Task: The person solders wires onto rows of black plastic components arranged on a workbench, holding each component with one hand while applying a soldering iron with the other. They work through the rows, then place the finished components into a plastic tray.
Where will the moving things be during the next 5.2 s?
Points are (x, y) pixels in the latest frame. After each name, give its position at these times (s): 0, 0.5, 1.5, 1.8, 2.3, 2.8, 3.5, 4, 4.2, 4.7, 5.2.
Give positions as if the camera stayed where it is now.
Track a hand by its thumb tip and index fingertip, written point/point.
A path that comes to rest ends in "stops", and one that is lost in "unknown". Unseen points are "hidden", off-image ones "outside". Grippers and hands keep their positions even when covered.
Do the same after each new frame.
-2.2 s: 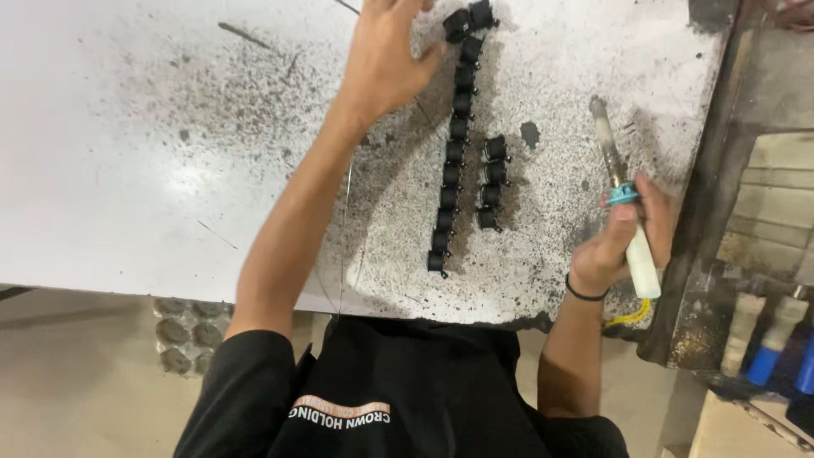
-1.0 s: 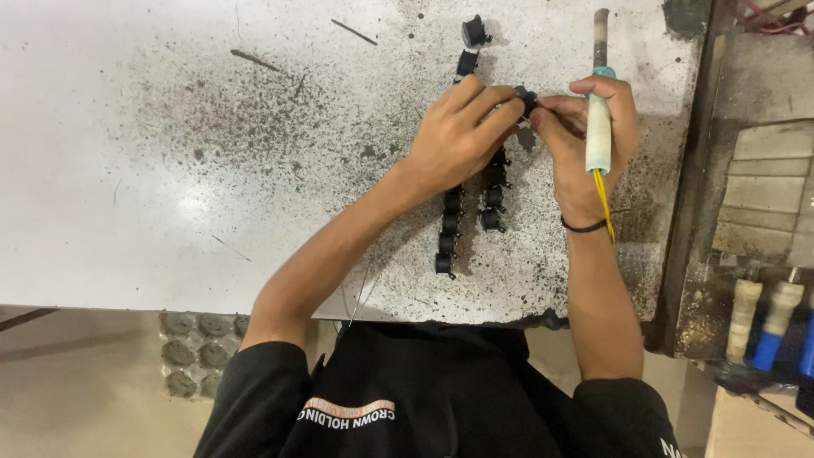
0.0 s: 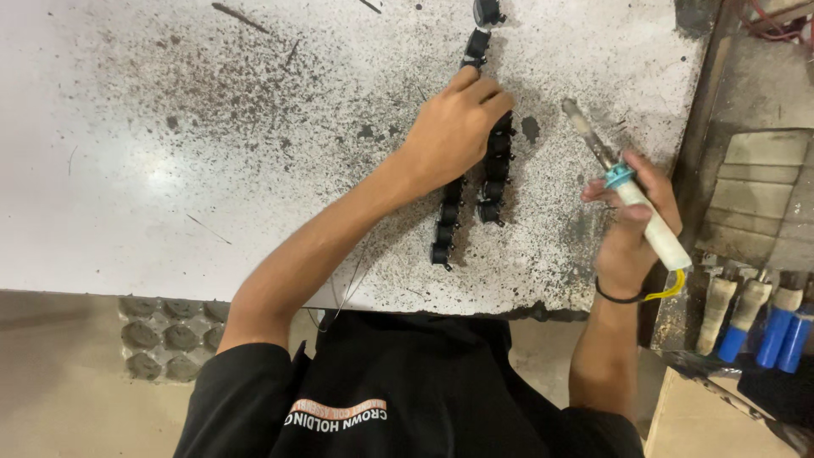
soldering iron with white handle: (627, 188) (616, 186) (618, 178) (634, 182) (593, 185) (593, 185) (594, 182) (595, 181) (594, 180) (599, 204) (594, 202)
black plastic coil bobbin: (504, 122) (510, 115) (518, 108) (522, 118) (533, 133) (536, 124) stops
thin solder wire: (355, 274) (362, 273) (370, 272) (373, 263) (384, 273) (387, 271) (386, 263) (390, 259) (390, 258) (402, 272) hidden
left hand: (487, 119)/(503, 105) (500, 121)/(503, 117) (507, 126)/(520, 117) (500, 107)/(516, 96) (502, 136)/(513, 125) (510, 126)/(513, 125) (505, 119)/(509, 122) (509, 122)/(513, 121) (510, 120)/(514, 117) (504, 136)/(511, 129) (509, 151)/(519, 142)
right hand: (636, 209)/(628, 161) (608, 178)/(605, 158) (614, 166)/(610, 150) (662, 179)/(631, 156) (596, 188)/(591, 165) (595, 187)/(588, 163) (600, 186)/(596, 162) (599, 186)/(595, 164) (597, 185)/(593, 161) (607, 208)/(604, 187) (599, 205)/(590, 184)

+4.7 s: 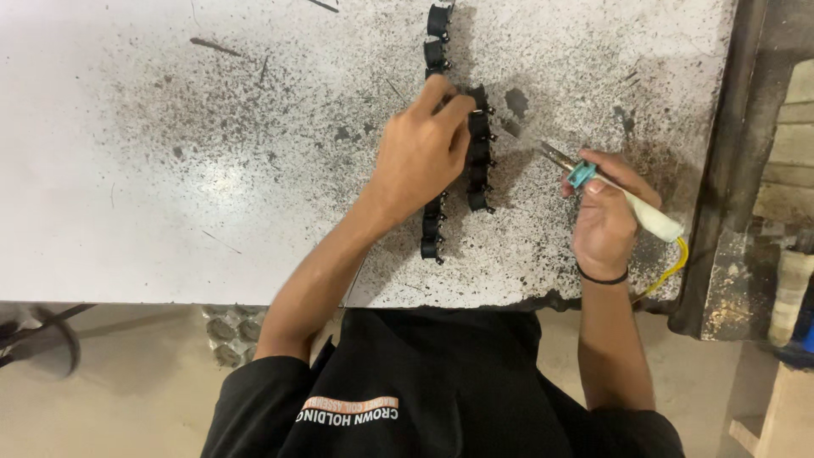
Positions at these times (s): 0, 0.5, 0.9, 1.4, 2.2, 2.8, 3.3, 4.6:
soldering iron with white handle: (593, 181) (588, 178) (590, 176) (589, 178) (612, 195) (586, 205) (584, 206) (592, 229)
left hand: (461, 119)/(468, 109) (476, 133)/(485, 122) (481, 134)/(483, 123) (473, 131)/(480, 125) (468, 135)/(469, 127) (474, 156)/(481, 147) (476, 158)/(482, 143) (463, 166)/(466, 156)
right hand: (602, 184)/(596, 160) (594, 181)/(581, 158) (597, 178)/(584, 155) (601, 180)/(590, 157) (619, 197)/(610, 172) (595, 208)/(582, 184) (597, 210)/(584, 184) (611, 233)/(602, 206)

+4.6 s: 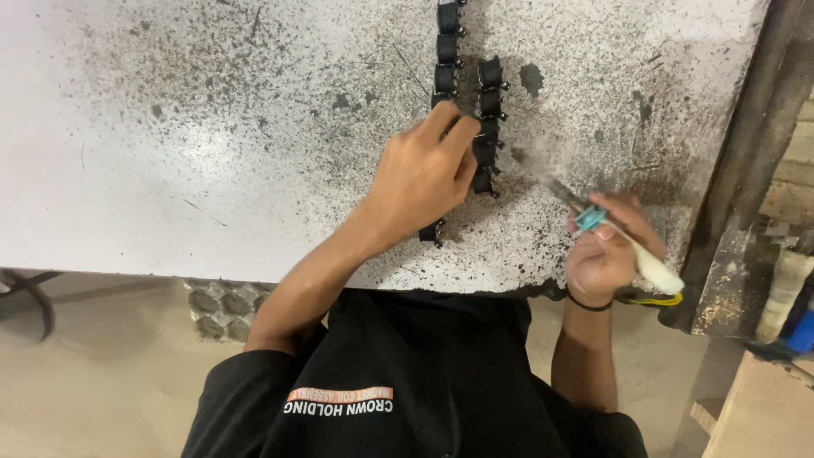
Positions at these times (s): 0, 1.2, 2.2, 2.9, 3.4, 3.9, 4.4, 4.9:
soldering iron with white handle: (598, 223) (589, 229) (598, 245) (570, 255) (563, 256) (606, 248) (568, 266) (563, 266)
left hand: (470, 148)/(474, 138) (476, 166)/(484, 156) (464, 173)/(474, 157) (466, 185)/(474, 174) (472, 185)/(481, 175) (463, 204)/(471, 181) (465, 200)/(479, 179) (467, 209)/(476, 182)
right hand: (617, 228)/(611, 200) (597, 235)/(592, 210) (604, 253)/(604, 221) (567, 251)/(573, 231) (555, 244)/(567, 226) (638, 261)/(612, 229) (573, 274)/(571, 245) (567, 272)/(564, 243)

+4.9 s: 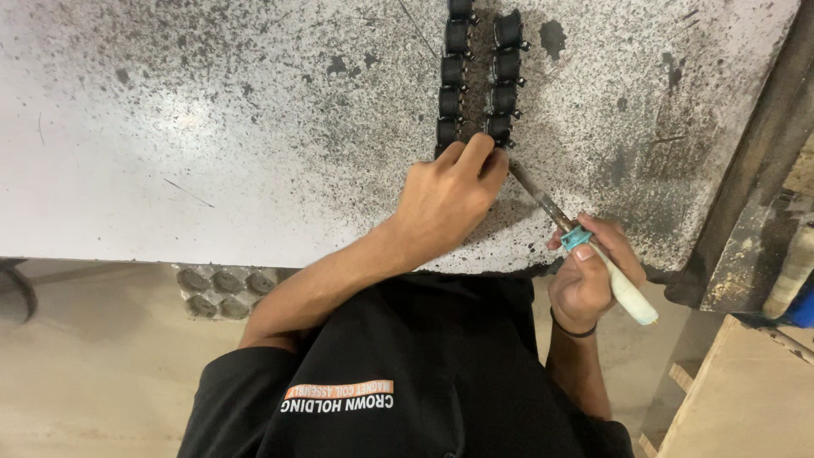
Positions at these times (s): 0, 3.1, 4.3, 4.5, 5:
soldering iron with white handle: (581, 243) (668, 128) (668, 225) (608, 221) (569, 222)
black plastic coil bobbin: hidden outside (579, 216) (553, 195) (510, 207)
thin solder wire: hidden (258, 198) (456, 172) (507, 166) (497, 178)
left hand: (481, 184)/(492, 154) outside (547, 232)/(571, 189) (499, 176)/(511, 158) (485, 173)/(497, 162)
right hand: (585, 250)/(583, 219) (676, 131)/(689, 97) (599, 223)/(630, 224) (545, 226)/(576, 224) (510, 216)/(531, 225)

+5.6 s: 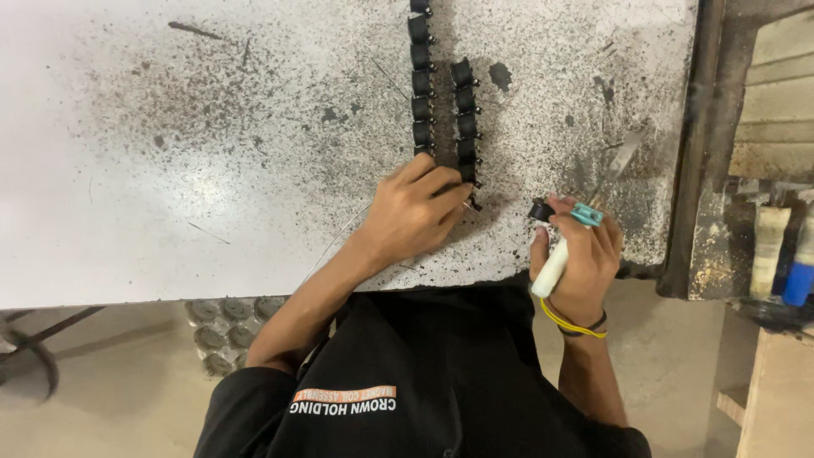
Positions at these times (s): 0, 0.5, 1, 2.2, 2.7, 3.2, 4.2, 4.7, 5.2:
soldering iron with white handle: (584, 219) (541, 226) (524, 231) (553, 277) (545, 279) (572, 283) (531, 311) (566, 259) (554, 262)
black plastic coil bobbin: (541, 210) (496, 227) (468, 222) stops
thin solder wire: (467, 204) (333, 251) (331, 252) (344, 255) (358, 252) (360, 256) (363, 266) hidden hidden
left hand: (458, 202)/(466, 190) (459, 213)/(466, 198) (457, 215)/(464, 201) (444, 217)/(456, 201) (458, 218)/(462, 208) (434, 224)/(439, 205) (452, 245)/(461, 228) (450, 211)/(465, 185) (455, 211)/(468, 190)
right hand: (540, 225)/(552, 219) (486, 238)/(508, 230) (471, 235)/(488, 232) (538, 278)/(562, 257) (525, 270)/(550, 255) (560, 281)/(573, 265) (514, 302)/(534, 285) (575, 264)/(571, 241) (559, 269)/(557, 242)

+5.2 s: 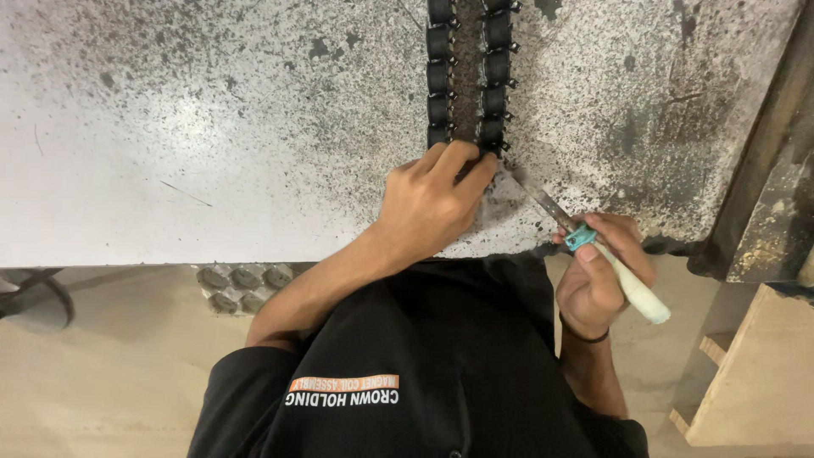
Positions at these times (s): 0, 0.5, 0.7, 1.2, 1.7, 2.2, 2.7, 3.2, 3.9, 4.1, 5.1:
soldering iron with white handle: (585, 242) (589, 237) (591, 236) (593, 237) (586, 244) (593, 246) (613, 252) (579, 270) (578, 269) (578, 266) (577, 275)
left hand: (475, 180)/(493, 155) (476, 177)/(488, 155) (477, 177)/(488, 154) (479, 178)/(492, 154) (475, 179)/(489, 154) (476, 181)/(490, 158) (480, 176)/(489, 158) (459, 206)/(480, 185) (472, 212)/(480, 186) (466, 208)/(480, 185) (467, 203)/(482, 185)
right hand: (590, 251)/(592, 219) (594, 246)/(594, 217) (594, 243)/(592, 214) (595, 244)/(595, 215) (587, 249)/(591, 221) (588, 253)/(597, 228) (615, 259)/(620, 230) (582, 275)/(587, 249) (579, 271)/(585, 246) (580, 272)/(585, 246) (573, 279)/(585, 255)

